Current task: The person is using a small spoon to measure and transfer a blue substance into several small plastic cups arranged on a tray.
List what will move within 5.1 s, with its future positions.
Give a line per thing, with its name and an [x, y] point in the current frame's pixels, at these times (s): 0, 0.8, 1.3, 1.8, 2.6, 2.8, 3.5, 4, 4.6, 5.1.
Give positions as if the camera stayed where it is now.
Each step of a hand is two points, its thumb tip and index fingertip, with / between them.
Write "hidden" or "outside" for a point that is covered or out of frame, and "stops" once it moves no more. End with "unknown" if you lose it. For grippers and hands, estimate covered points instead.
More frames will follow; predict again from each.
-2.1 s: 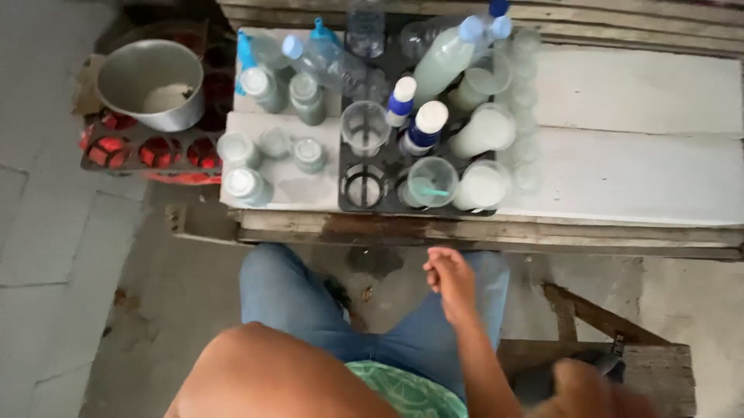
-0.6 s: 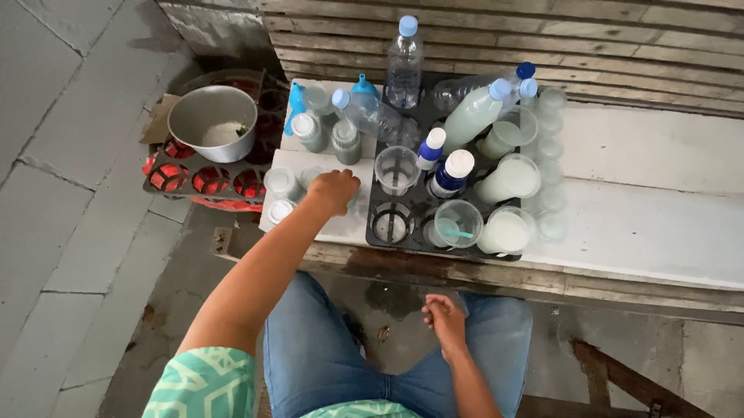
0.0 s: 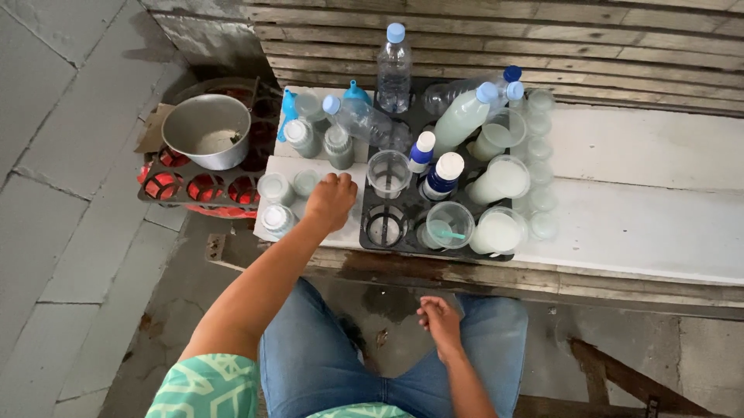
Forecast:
small clear plastic cup with hinged lid: hidden [340, 213] [362, 251] [351, 257] [365, 250] [355, 253] [396, 241] [403, 258] [397, 250] [392, 242]
small teal plastic spoon: [449, 233] [449, 233] [449, 233] [449, 233] [449, 233] [449, 233] [449, 233] [449, 233] [429, 232] [421, 232]
left hand: [343, 209]/[347, 188] [340, 233]/[342, 198] [362, 266]/[343, 259] [355, 266]/[335, 264] [363, 252]/[354, 226] [351, 252]/[350, 235] [391, 231]/[381, 234] [402, 244]/[402, 248] [400, 240]/[398, 255] [397, 236]/[397, 252]

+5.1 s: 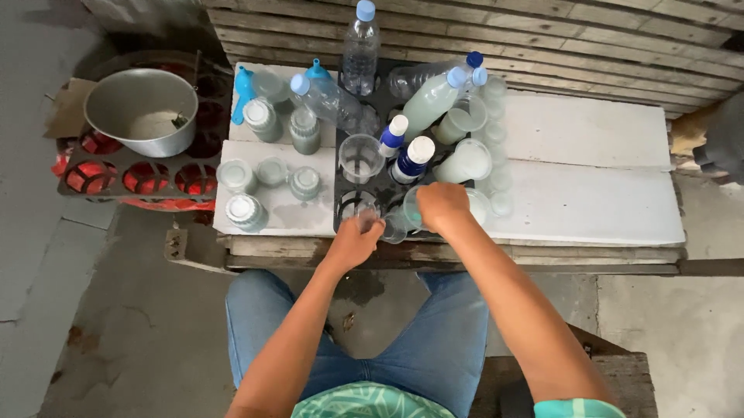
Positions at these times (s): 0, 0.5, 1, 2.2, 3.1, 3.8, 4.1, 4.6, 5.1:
small teal plastic spoon: [415, 217] [420, 219] [426, 209] [421, 215] [423, 214] [423, 211] [424, 211] [434, 209] [439, 215]
right hand: [427, 210]/[435, 219] [436, 212]/[441, 210] [437, 196]/[443, 211] [426, 213]/[435, 223] [430, 208]/[438, 220] [432, 206]/[438, 215] [433, 206]/[426, 211] [461, 208]/[450, 203] [470, 213]/[463, 208]

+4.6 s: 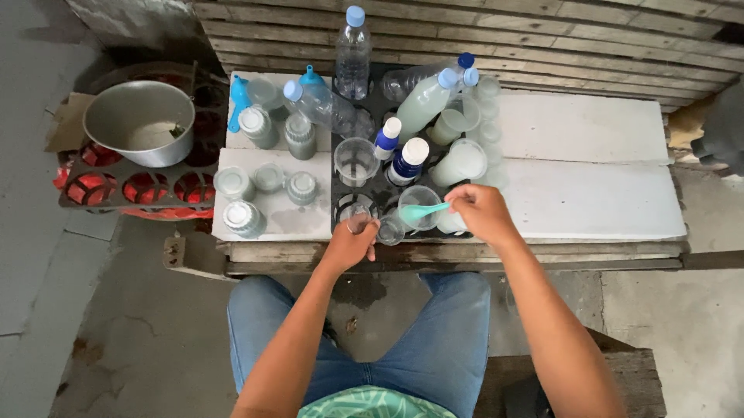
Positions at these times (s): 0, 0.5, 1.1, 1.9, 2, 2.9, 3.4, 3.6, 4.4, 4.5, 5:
right hand: [455, 207]/[444, 203] [463, 212]/[456, 207] [444, 207]/[437, 203] [465, 210]/[457, 206] [467, 211]/[459, 206] [442, 207]/[434, 203] [441, 210]/[431, 208] [462, 206]/[451, 202] [455, 201]/[448, 196] [449, 201]/[441, 196] [432, 214]/[424, 211]

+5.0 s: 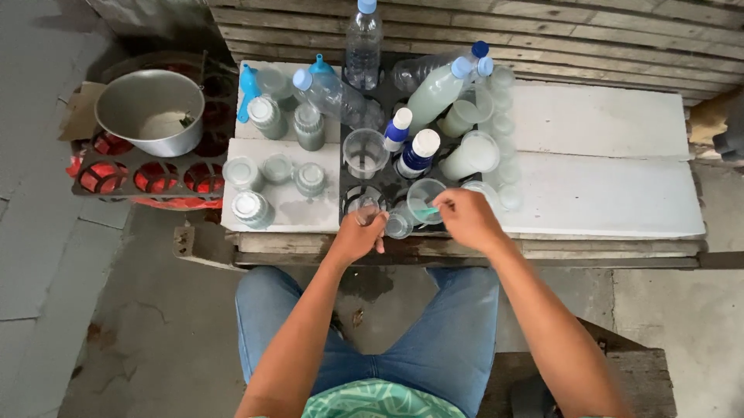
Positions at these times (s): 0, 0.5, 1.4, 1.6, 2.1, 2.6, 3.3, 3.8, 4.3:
small teal plastic spoon: [429, 211] [441, 202] [426, 203] [430, 210] [441, 202] [429, 207] [430, 209] [444, 204] [428, 213]
right hand: [441, 207]/[434, 205] [479, 202]/[469, 193] [441, 203]/[435, 202] [441, 204]/[434, 205] [474, 200]/[466, 193] [461, 209]/[454, 201] [441, 205]/[435, 207] [479, 200]/[469, 196] [454, 212]/[447, 205]

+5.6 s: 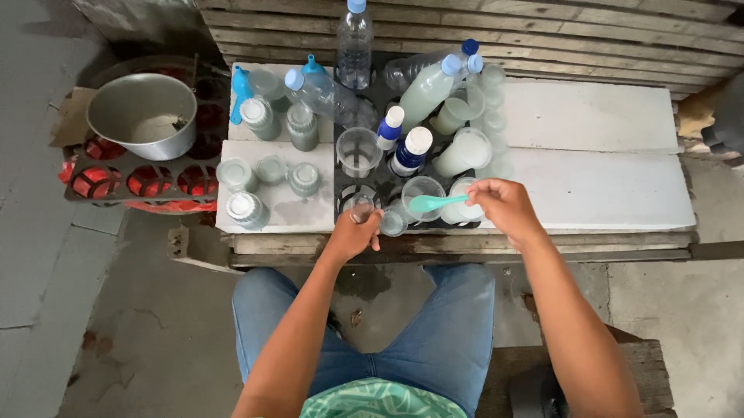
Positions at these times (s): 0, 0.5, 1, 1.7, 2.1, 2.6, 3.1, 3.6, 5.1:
small teal plastic spoon: [437, 202] [420, 205] [419, 196] [436, 204] [425, 204] [434, 189] [421, 208] [437, 203] [421, 207]
left hand: [376, 214]/[374, 212] [377, 215]/[375, 215] [378, 215]/[378, 220] [380, 213]/[382, 228] [376, 214]/[379, 220] [376, 215]/[379, 224] [376, 214]/[377, 217] [377, 214]/[380, 228] [377, 214]/[374, 214]
right hand: [474, 197]/[465, 193] [451, 205]/[441, 198] [438, 201]/[430, 199] [470, 201]/[463, 195] [459, 201]/[452, 192] [457, 191]/[449, 186] [435, 203]/[426, 202] [473, 201]/[464, 195] [439, 200]/[431, 197]

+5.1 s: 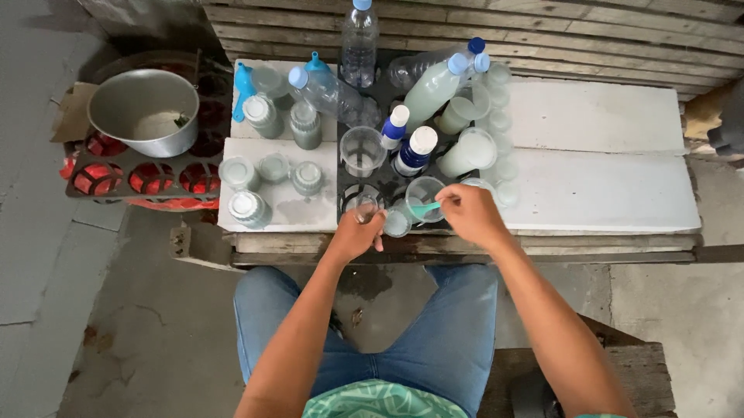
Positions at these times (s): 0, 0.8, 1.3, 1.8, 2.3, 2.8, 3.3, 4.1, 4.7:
small teal plastic spoon: [427, 208] [428, 207] [434, 194] [426, 210] [441, 205] [429, 207] [429, 194] [434, 205] [433, 206]
left hand: [381, 214]/[378, 214] [381, 213]/[383, 228] [382, 214]/[383, 231] [383, 214]/[383, 230] [380, 215]/[382, 230] [381, 215]/[382, 229] [380, 215]/[375, 214] [380, 214]/[375, 211] [382, 216]/[384, 223]
right hand: [445, 201]/[436, 198] [462, 205]/[454, 197] [455, 195]/[448, 190] [439, 205]/[428, 204] [478, 204]/[469, 198] [460, 205]/[454, 199] [452, 194]/[442, 190] [466, 198]/[456, 195] [467, 201]/[460, 195]

